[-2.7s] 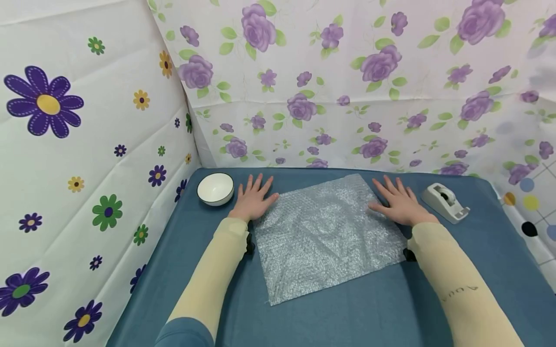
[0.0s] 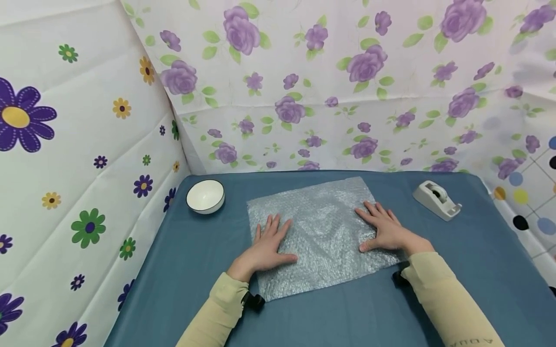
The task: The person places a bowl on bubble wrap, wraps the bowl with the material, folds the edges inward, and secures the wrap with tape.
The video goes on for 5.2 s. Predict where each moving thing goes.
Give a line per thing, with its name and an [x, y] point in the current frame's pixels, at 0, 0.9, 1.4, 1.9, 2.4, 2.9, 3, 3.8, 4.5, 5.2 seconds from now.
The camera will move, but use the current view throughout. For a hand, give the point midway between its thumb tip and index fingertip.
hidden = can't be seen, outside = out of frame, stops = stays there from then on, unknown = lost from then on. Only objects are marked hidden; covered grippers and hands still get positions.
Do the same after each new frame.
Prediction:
left hand: [290, 235] [285, 237] [282, 238] [273, 234] [270, 235] unknown
right hand: [352, 226] [355, 226] [349, 233] [350, 239] stops

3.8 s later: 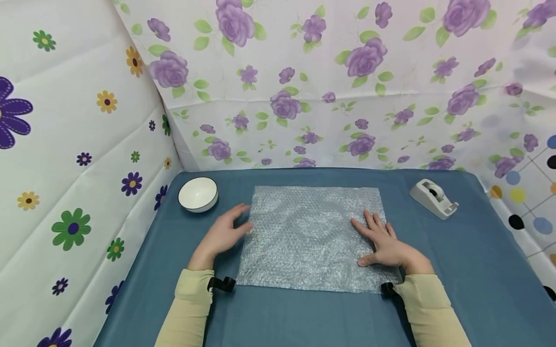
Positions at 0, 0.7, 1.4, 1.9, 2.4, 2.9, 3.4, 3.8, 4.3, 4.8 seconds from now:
left hand: [248, 213] [172, 198] [187, 201] [189, 202] stops

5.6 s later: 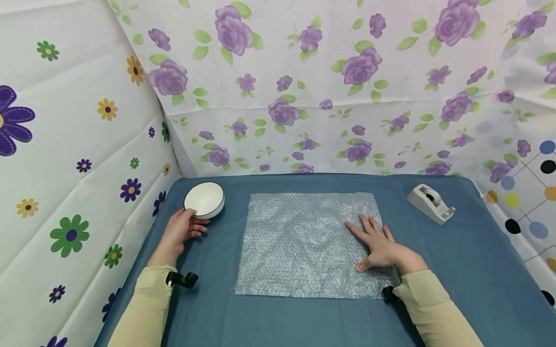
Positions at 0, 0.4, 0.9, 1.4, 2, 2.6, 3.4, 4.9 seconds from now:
white bowl with dark rim: [204, 200] [215, 201] [225, 200] [234, 204] [250, 205] [271, 208] [311, 222] [320, 228]
left hand: [197, 209] [207, 209] [217, 208] [224, 212] [240, 212] [258, 212] [295, 223] [303, 226]

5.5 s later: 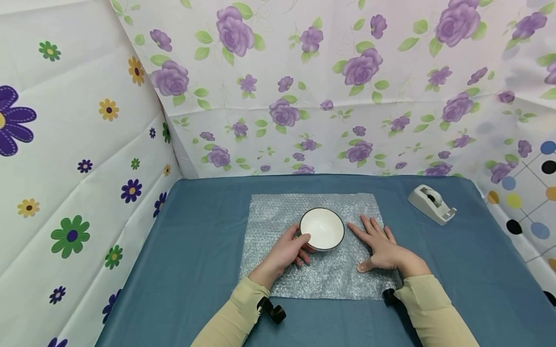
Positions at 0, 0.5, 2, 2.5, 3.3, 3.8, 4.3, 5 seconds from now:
left hand: [305, 228] [305, 228] [284, 228] [283, 239] unknown

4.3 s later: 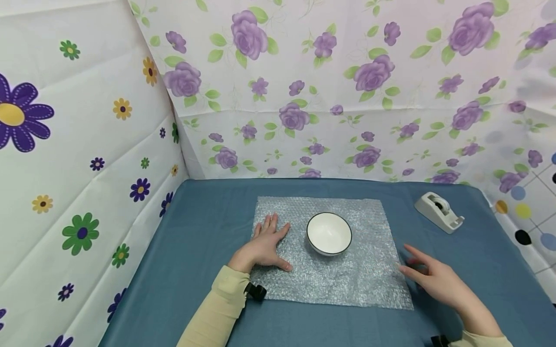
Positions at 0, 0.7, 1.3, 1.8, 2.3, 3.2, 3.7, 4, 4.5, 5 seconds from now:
right hand: [394, 252] [399, 257] [395, 278] [394, 279] [394, 272] [381, 254] [368, 244] [361, 240] [350, 232] [344, 228]

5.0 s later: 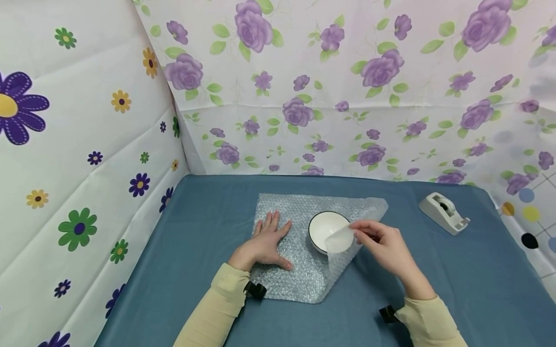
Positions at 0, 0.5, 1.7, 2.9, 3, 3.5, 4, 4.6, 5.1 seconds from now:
right hand: [347, 228] [342, 227] [328, 225] [328, 233] [329, 234] [329, 233] [330, 234] [330, 234] [335, 226]

